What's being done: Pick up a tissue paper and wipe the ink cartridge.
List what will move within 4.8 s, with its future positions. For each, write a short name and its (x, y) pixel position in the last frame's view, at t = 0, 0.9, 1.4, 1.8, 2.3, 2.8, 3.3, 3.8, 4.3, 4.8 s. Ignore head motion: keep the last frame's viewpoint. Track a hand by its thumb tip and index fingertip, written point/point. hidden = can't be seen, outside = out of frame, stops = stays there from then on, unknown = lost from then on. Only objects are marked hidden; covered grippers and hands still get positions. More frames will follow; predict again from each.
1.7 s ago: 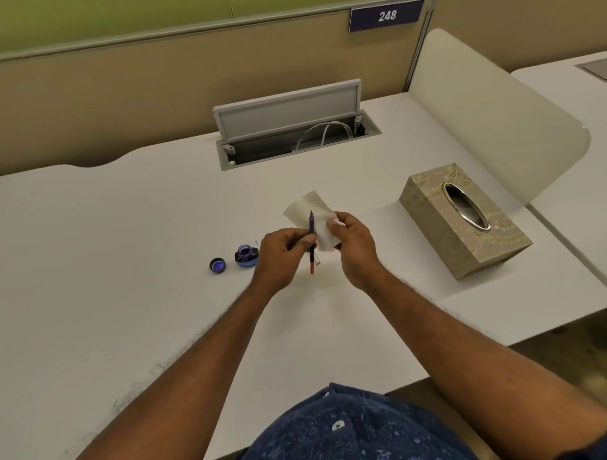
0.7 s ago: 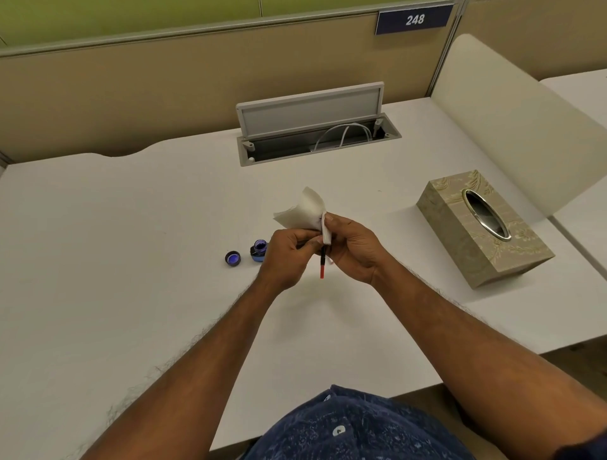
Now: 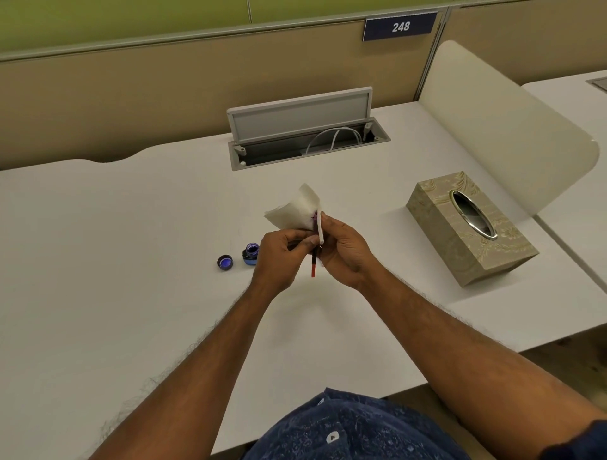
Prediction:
white tissue paper: (299, 212) (299, 213) (302, 217) (308, 211) (325, 221) (312, 214) (302, 213) (317, 228) (319, 217) (317, 215)
pen nib with ink cartridge: (315, 244) (315, 245) (315, 248) (314, 245) (312, 240) (309, 240) (305, 239) (300, 234) (303, 237) (304, 238)
left hand: (314, 237)/(318, 229) (317, 235)/(315, 232) (315, 237)/(321, 237) (311, 235)/(319, 237) (308, 231)/(315, 230) (307, 228)/(312, 228) (309, 227)/(305, 224) (305, 223)/(300, 222) (307, 227)/(300, 225) (310, 229)/(301, 230)
right hand: (321, 218)/(307, 219) (318, 217)/(307, 218) (319, 219)/(310, 220) (329, 211)/(320, 210) (335, 215)/(330, 201) (319, 207)/(315, 207) (317, 208)/(317, 197) (329, 208)/(321, 206) (312, 206)/(312, 204) (313, 205)/(313, 202)

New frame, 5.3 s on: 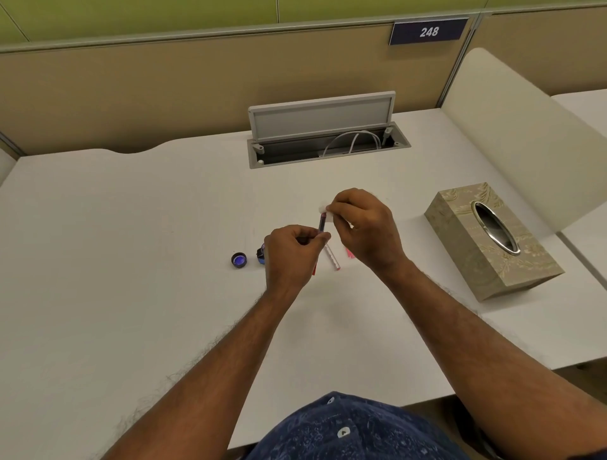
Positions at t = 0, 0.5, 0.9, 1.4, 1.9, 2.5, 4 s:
white tissue paper: (329, 214) (330, 220) (333, 220) (319, 219) (314, 218) (335, 232) (317, 223)
left hand: (327, 230)/(317, 231) (323, 227)/(318, 227) (320, 225)/(321, 229) (316, 226)/(326, 232) (318, 228)/(329, 232) (315, 233)/(325, 237) (322, 235)/(326, 246)
right hand: (333, 210)/(335, 207) (334, 210)/(333, 205) (344, 206)/(342, 202) (341, 210)/(335, 207) (339, 215)/(332, 211) (349, 226)/(339, 219) (334, 218)/(341, 210)

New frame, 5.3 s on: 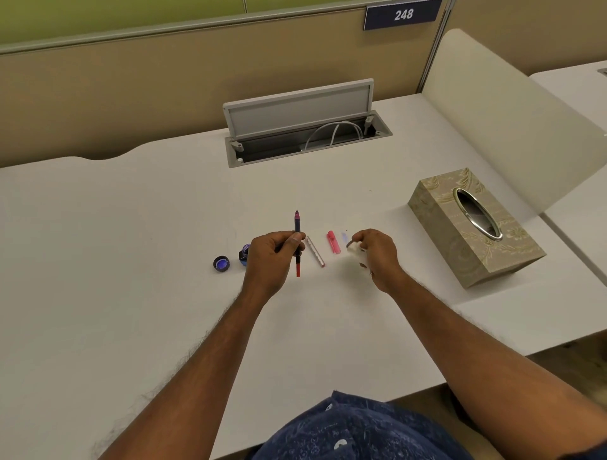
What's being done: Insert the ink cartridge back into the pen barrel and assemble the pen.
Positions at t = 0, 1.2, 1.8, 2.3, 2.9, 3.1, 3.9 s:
white tissue paper: (359, 253) (329, 257) (333, 260) (332, 256) (327, 265) (327, 260) (323, 270)
pen nib with ink cartridge: (298, 243) (282, 219) (273, 208) (286, 214) (289, 215) stops
white patterned pen barrel: (315, 251) (305, 244) (306, 245) (305, 235) stops
left hand: (295, 233)/(304, 236) (278, 210)/(281, 212) (269, 200)/(271, 202) (284, 208)/(289, 210) (288, 213)/(296, 213) stops
right hand: (362, 243)/(352, 243) (313, 256)/(317, 260) (315, 257)/(318, 258) (315, 249)/(318, 252) (316, 238)/(309, 241) (306, 246)/(312, 240) (315, 237)/(307, 248)

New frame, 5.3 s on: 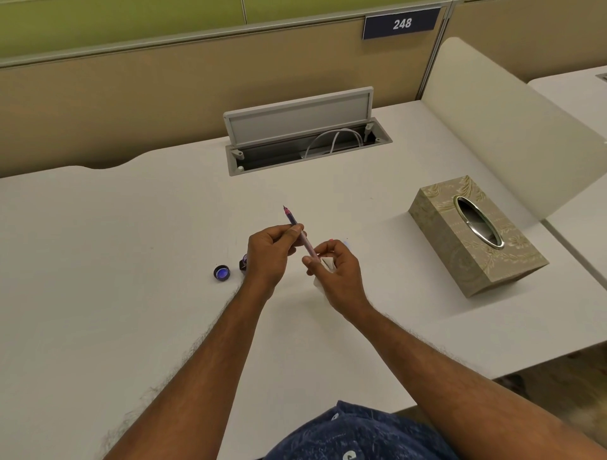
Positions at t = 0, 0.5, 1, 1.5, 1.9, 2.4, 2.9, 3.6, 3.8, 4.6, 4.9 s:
pen nib with ink cartridge: (298, 229) (299, 228) (299, 231) (302, 230) (302, 231) (304, 235) (305, 238) (314, 249) stops
white patterned pen barrel: (309, 248) (310, 247) (308, 246) (311, 249) (311, 247) (312, 251) (312, 252) (318, 260) stops
left hand: (296, 226)/(304, 228) (296, 222)/(302, 224) (290, 225)/(284, 209) (299, 224)/(285, 212) (300, 226)/(284, 212) (301, 230)/(284, 215) (304, 235)/(286, 220) (303, 246)/(290, 233) (303, 249)/(293, 237) stops
right hand: (304, 257)/(313, 254) (315, 251)/(308, 261) (317, 253)/(309, 264) (309, 257)/(313, 256) (317, 253)/(309, 262) (310, 257)/(311, 259) (313, 258)/(312, 263) (319, 266)/(323, 267) stops

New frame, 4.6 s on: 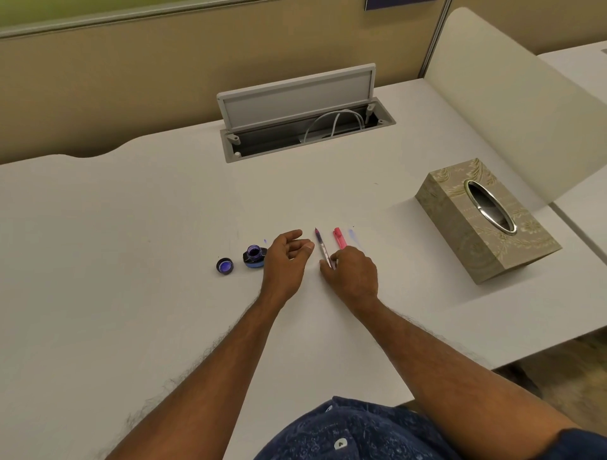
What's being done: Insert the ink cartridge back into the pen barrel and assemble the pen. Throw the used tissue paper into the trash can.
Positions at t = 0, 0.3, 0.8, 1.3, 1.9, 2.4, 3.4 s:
white tissue paper: hidden hidden hidden hidden (372, 261) (442, 283) outside
left hand: (308, 243)/(301, 233) (309, 243)/(301, 232) (307, 240)/(301, 231) (306, 243)/(299, 232) (362, 258)/(365, 242) (445, 278)/(446, 259) outside
right hand: (323, 257)/(333, 259) (322, 256)/(334, 258) (321, 259)/(336, 260) (319, 259)/(337, 259) (382, 255)/(374, 236) (448, 281)/(442, 260) outside

